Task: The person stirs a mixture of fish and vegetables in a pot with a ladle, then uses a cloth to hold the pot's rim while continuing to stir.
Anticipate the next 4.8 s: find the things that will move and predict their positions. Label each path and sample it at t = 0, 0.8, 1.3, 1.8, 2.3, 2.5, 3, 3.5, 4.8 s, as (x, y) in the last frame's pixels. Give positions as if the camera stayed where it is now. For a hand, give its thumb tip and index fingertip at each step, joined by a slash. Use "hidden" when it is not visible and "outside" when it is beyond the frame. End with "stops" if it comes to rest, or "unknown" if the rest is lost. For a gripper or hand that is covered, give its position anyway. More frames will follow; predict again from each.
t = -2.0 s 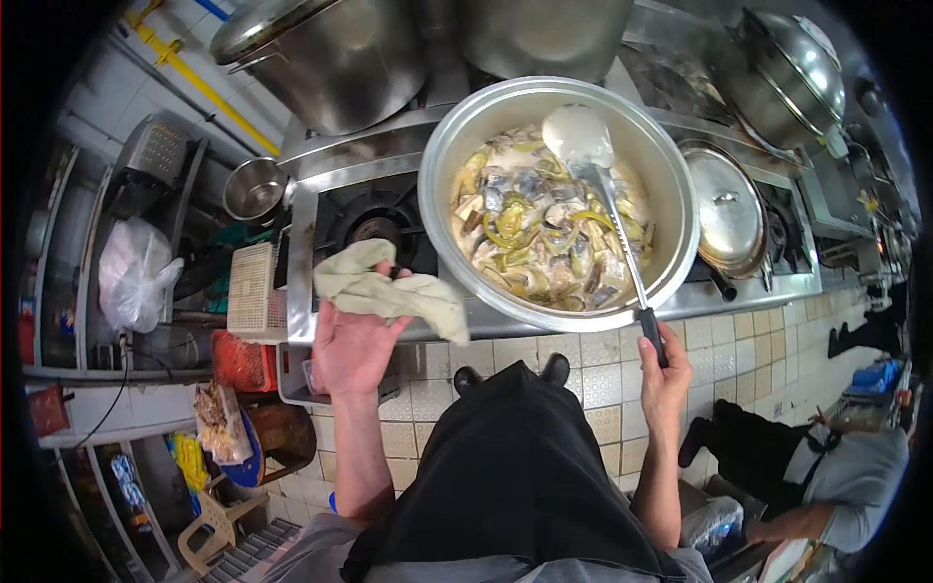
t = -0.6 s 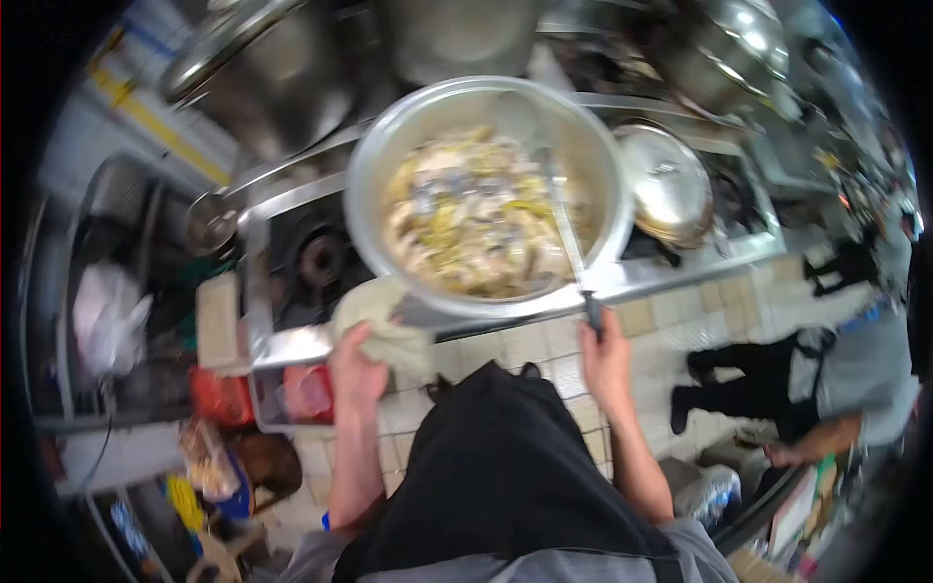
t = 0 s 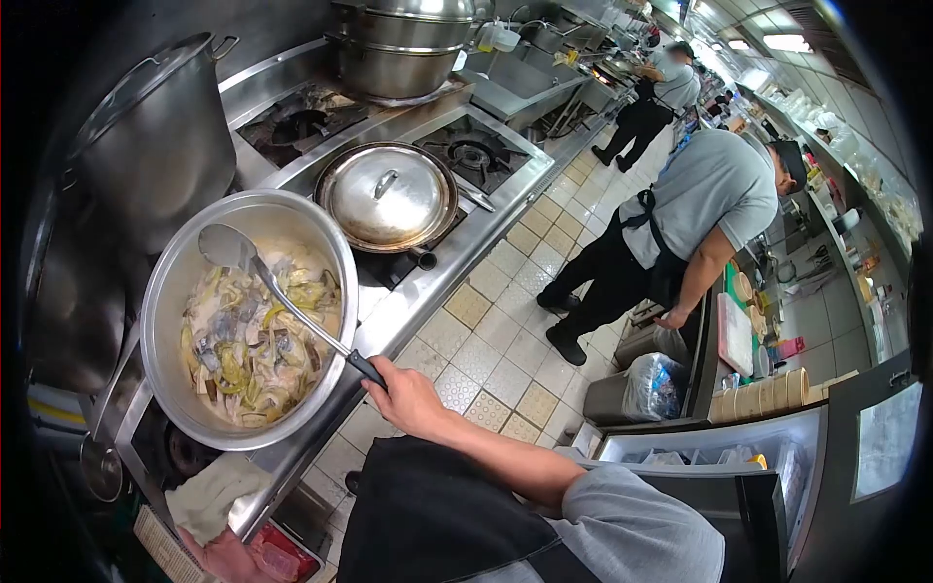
long metal ladle with black handle: (284, 299) (290, 297) (287, 294) (286, 295) (287, 292) (289, 291) (294, 301) (292, 291) (291, 279)
pale green cloth: (213, 493) (273, 497) (272, 505) (197, 453) (199, 435) (201, 432) (166, 396) (187, 425) (282, 462)
wide aluminum pot of fish and vegetables: (249, 319) (249, 319) (249, 319) (249, 319) (250, 319) (251, 318) (255, 317) (251, 323) (242, 344)
left hand: (182, 524)/(181, 500) (262, 499)/(247, 485) (274, 524)/(264, 514) (187, 455)/(188, 453) (187, 425)/(188, 437) (186, 417)/(179, 431) (164, 374)/(147, 379) (176, 405)/(164, 415) (254, 464)/(264, 454)
right hand: (369, 384)/(374, 369) (366, 382)/(368, 369) (366, 379)/(368, 368) (368, 379)/(370, 369) (370, 382)/(372, 369) (370, 385)/(372, 371) (376, 393)/(379, 381) (369, 383)/(372, 372) (376, 360)/(375, 348)

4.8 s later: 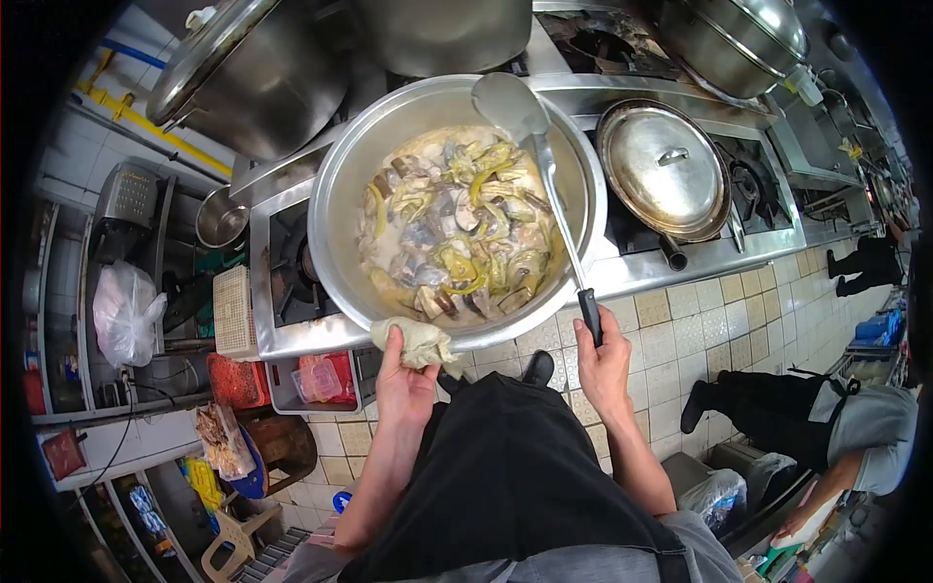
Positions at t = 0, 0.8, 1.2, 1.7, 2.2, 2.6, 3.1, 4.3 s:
long metal ladle with black handle: (551, 189) (556, 176) (560, 189) (565, 205) (596, 185) (593, 177) (550, 186) (530, 205)
pale green cloth: (420, 344) (487, 313) (523, 298) (488, 315) (543, 300) (553, 306) (458, 358) (345, 315)
wide aluminum pot of fish and vegetables: (456, 213) (472, 191) (471, 186) (463, 190) (480, 189) stops
left hand: (391, 329)/(406, 324) (456, 305)/(466, 297) (491, 293)/(503, 287) (456, 304)/(467, 295) (511, 292)/(522, 282) (519, 297)/(527, 294) (440, 358)/(438, 344) (358, 316)/(347, 316)
right hand: (581, 324)/(587, 311) (612, 292)/(614, 279) unknown

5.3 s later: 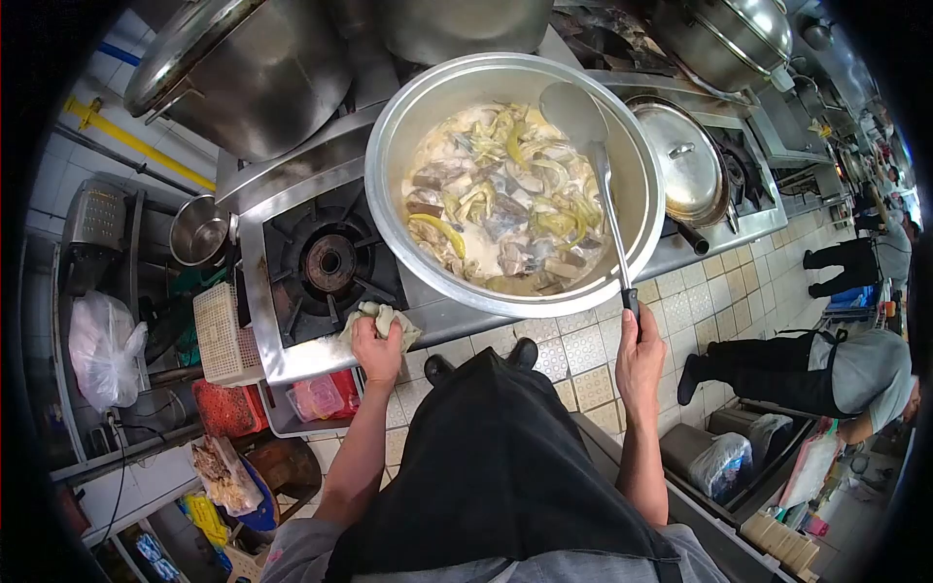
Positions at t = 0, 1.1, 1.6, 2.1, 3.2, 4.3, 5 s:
long metal ladle with black handle: (605, 189) (598, 197) (597, 198) (596, 199) (596, 200) (595, 201) (573, 218)

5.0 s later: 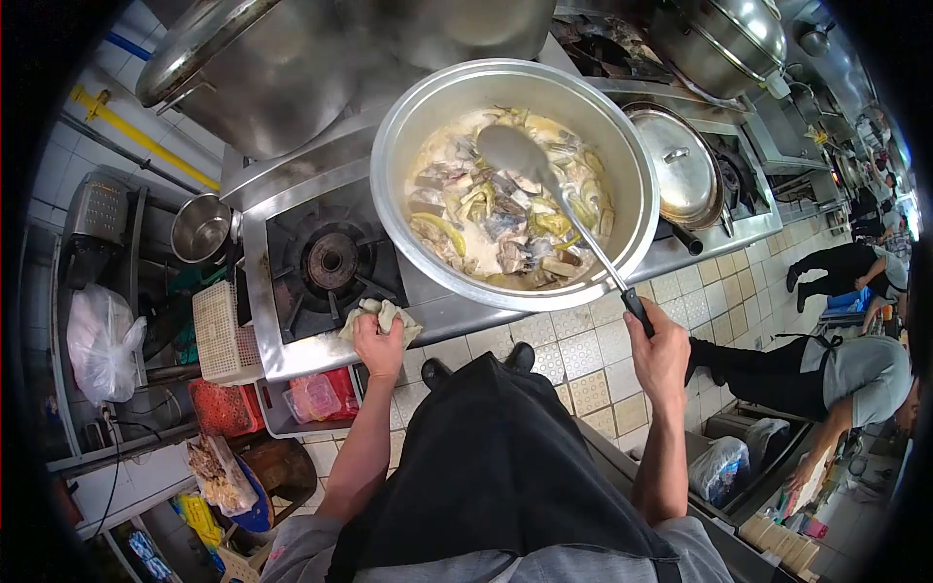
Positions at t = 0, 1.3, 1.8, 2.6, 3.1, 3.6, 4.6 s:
long metal ladle with black handle: (570, 216) (558, 228) (563, 241) (561, 206) (565, 203) (564, 203) (626, 237)
right hand: (632, 318)/(638, 304) (647, 306)/(651, 286) (659, 320)/(662, 299) (601, 322)/(613, 301) (601, 323)/(611, 305) (601, 323)/(611, 304) (641, 352)/(644, 329)

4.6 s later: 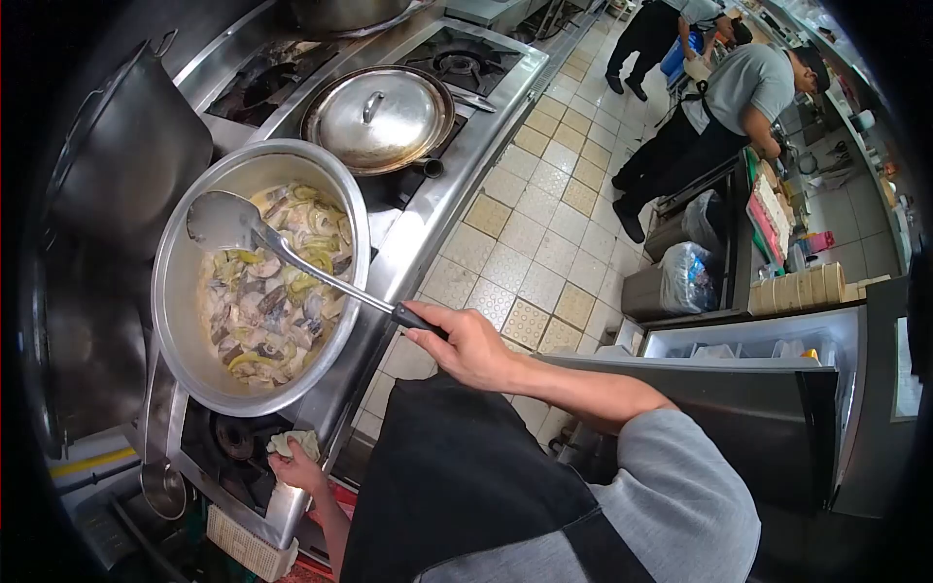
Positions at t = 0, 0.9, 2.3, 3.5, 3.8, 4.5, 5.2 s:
long metal ladle with black handle: (306, 267) (269, 298) (317, 205) (272, 259) (277, 265) (297, 264) (306, 259)
right hand: (412, 334)/(406, 308) (375, 352)/(371, 326) (421, 126)/(371, 102) (280, 158)/(242, 156) (272, 174)/(262, 171) (328, 157)/(299, 154) (336, 169)/(312, 158)

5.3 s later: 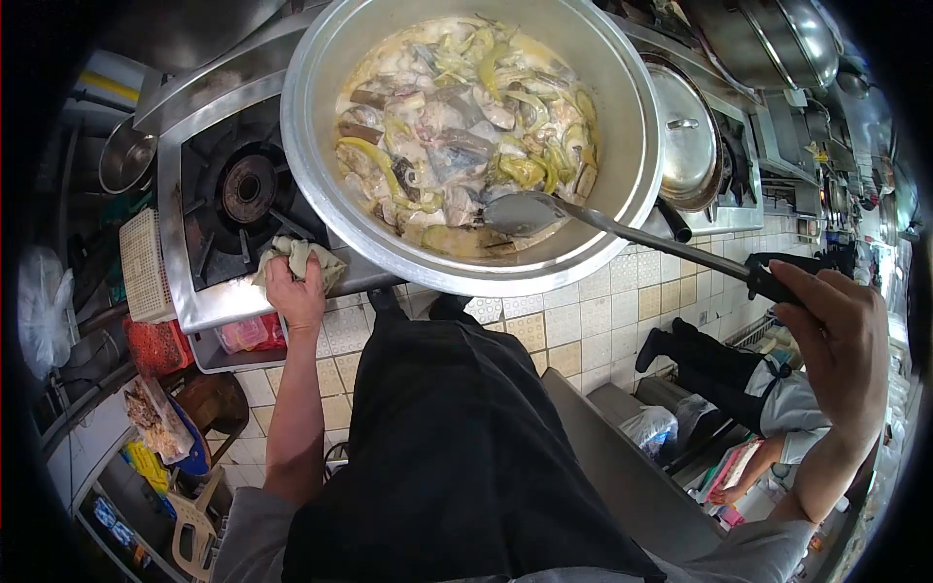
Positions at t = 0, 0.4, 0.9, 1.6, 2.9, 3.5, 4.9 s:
long metal ladle with black handle: (649, 239) (608, 238) (593, 231) (626, 205) (591, 230) (690, 121) (641, 144)
right hand: (793, 307)/(790, 262) (760, 280)/(749, 251) (723, 261)/(719, 241) (757, 241)/(761, 246) (726, 259)/(730, 279) (784, 210)/(783, 216) (670, 248)/(684, 229)

